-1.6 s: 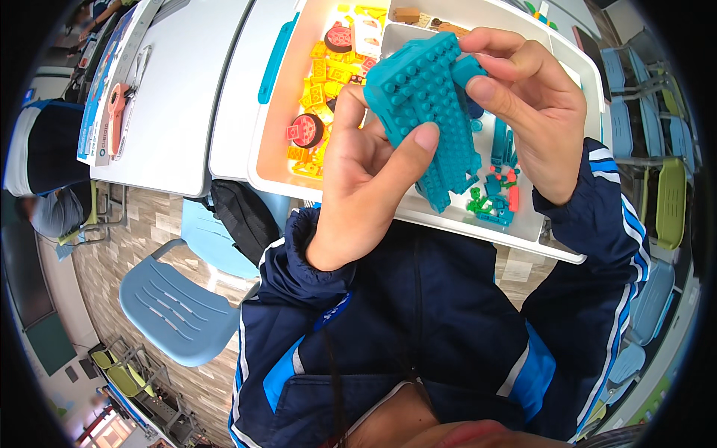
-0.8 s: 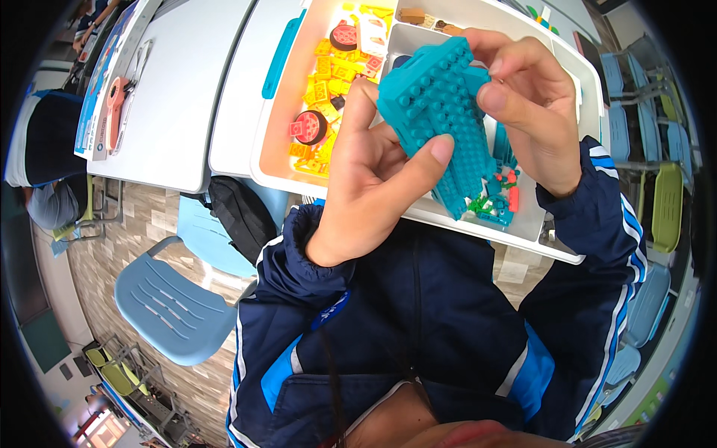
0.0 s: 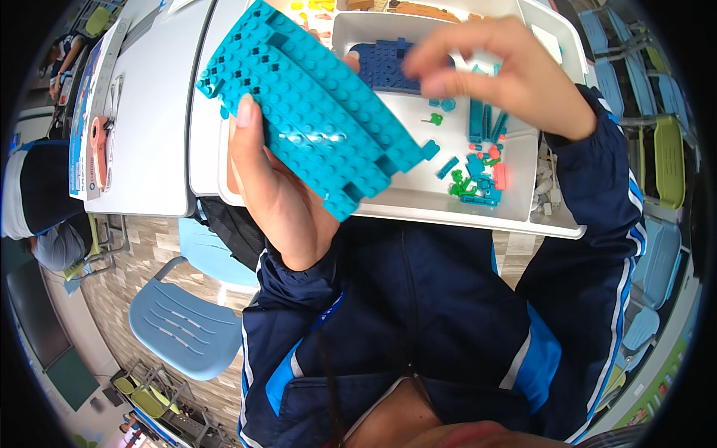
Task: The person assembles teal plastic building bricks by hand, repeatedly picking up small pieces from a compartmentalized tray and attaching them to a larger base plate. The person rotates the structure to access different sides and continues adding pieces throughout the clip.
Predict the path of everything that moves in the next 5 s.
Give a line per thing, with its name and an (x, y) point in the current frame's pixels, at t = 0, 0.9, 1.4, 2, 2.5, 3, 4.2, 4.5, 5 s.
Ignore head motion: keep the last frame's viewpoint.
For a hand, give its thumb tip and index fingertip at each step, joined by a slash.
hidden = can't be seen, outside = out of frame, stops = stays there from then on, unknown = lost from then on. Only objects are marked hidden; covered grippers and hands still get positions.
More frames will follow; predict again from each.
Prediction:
large teal base plate: (308, 106) (343, 104) (364, 99) (359, 97) (371, 105) (374, 115) (367, 106) (353, 101) (369, 107)
small teal brick: hidden hidden (391, 37) (393, 37) (404, 41) hidden hidden hidden hidden
small teal brick: (429, 150) (417, 98) (407, 62) (405, 64) (406, 71) hidden hidden hidden hidden
small teal brick: hidden hidden hidden hidden hidden hidden (445, 104) (410, 79) (416, 98)
left hand: (235, 108)/(289, 45) (288, 82)/(338, 40) (334, 83)/(328, 50) (348, 92)/(322, 50) (341, 100)/(321, 45) (316, 101)/(352, 47) (319, 76)/(361, 49) (318, 80)/(327, 46) (335, 89)/(330, 47)
right hand: (440, 98)/(422, 72) (454, 165)/(435, 153) (448, 82)/(435, 42) (440, 86)/(435, 57) (434, 65)/(395, 18) (424, 78)/(380, 34) (473, 120)/(465, 107) (440, 91)/(418, 58) (424, 102)/(401, 31)

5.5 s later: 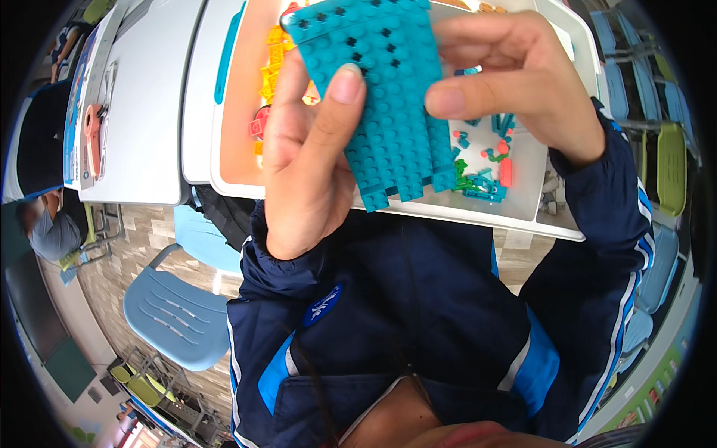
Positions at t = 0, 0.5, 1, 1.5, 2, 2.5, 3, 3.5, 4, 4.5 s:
large teal base plate: (383, 101) (352, 93) (357, 91) (355, 96) (396, 97) (403, 102) (422, 121) (431, 122) stops
small teal brick: hidden hidden hidden hidden (474, 34) (437, 27) (411, 59) (426, 67) (420, 72) (426, 81)
left hand: (345, 74)/(349, 25) (287, 60)/(347, 25) (280, 85)/(353, 19) (294, 62)/(351, 25) (392, 113)/(371, 45) (408, 117)/(385, 51) (431, 128)/(415, 58) (419, 99)/(429, 56) (408, 84)/(429, 70) (404, 91)/(430, 60)
right hand: (444, 110)/(404, 56) (520, 142)/(521, 133) (515, 194)/(509, 179) (532, 154)/(506, 151) (501, 43)/(457, 1) (460, 29)/outside (477, 81)/(428, 58) (496, 83)/(450, 63) (485, 81)/(444, 70) (455, 96)/(392, 33)

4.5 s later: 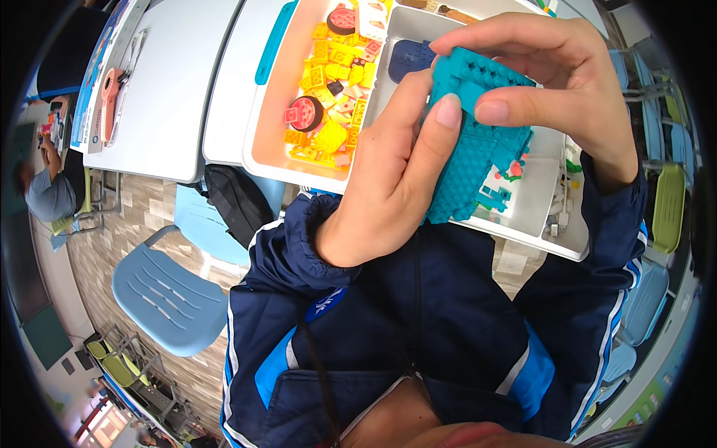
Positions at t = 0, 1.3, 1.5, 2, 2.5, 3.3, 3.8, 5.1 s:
large teal base plate: (475, 134) (390, 84) (394, 87) (418, 92) (437, 105) (448, 146) (377, 95) (428, 104)
small teal brick: (473, 99) hidden hidden hidden hidden hidden (287, 47) hidden
small teal brick: hidden (464, 56) (425, 90) (427, 110) hidden hidden (301, 69) hidden
left hand: (459, 103)/(476, 82) (416, 116)/(351, 41) (424, 168)/(353, 42) (451, 176)/(362, 50) (406, 110)/(384, 44) (410, 102)/(424, 63) (249, 70)/outside (454, 127)/(424, 46)
right hand: (495, 115)/(451, 53) (476, 93)/(481, 39) (459, 117)/(459, 80) (440, 135)/(453, 112) (444, 140)/(453, 126) (489, 108)/(440, 40) (487, 119)/(472, 93) (536, 151)/(536, 140)

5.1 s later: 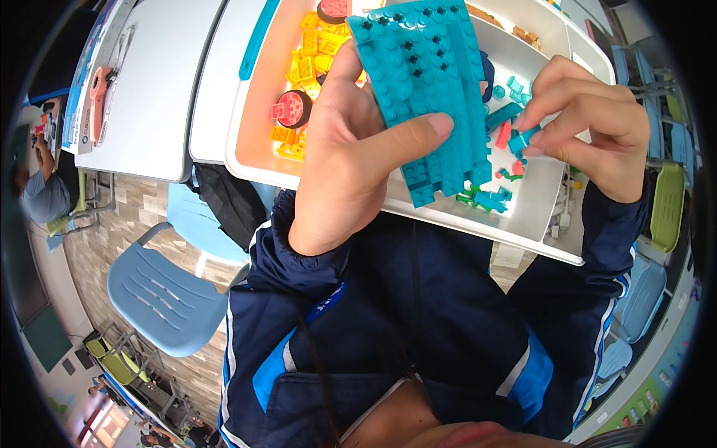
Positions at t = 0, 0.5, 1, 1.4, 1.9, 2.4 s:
large teal base plate: (426, 99) (447, 110) (448, 110) (451, 112) (470, 124) (468, 124)
small teal brick: hidden (428, 72) (423, 74) (434, 78) (462, 99) (456, 94)
small teal brick: hidden (431, 101) (426, 104) (436, 108) (461, 129) (454, 125)
small teal brick: (522, 141) (518, 152) (468, 71) (466, 73) (491, 93) (490, 89)
left hand: (456, 125)/(423, 34) (466, 130)/(437, 42) (462, 127)/(432, 39) (462, 139)/(442, 41) (478, 154)/(455, 47) (475, 151)/(456, 50)
right hand: (543, 153)/(544, 141) (535, 166)/(531, 145) (503, 91)/(501, 72) (495, 93)/(497, 65) (506, 107)/(522, 92) (492, 111)/(491, 81)

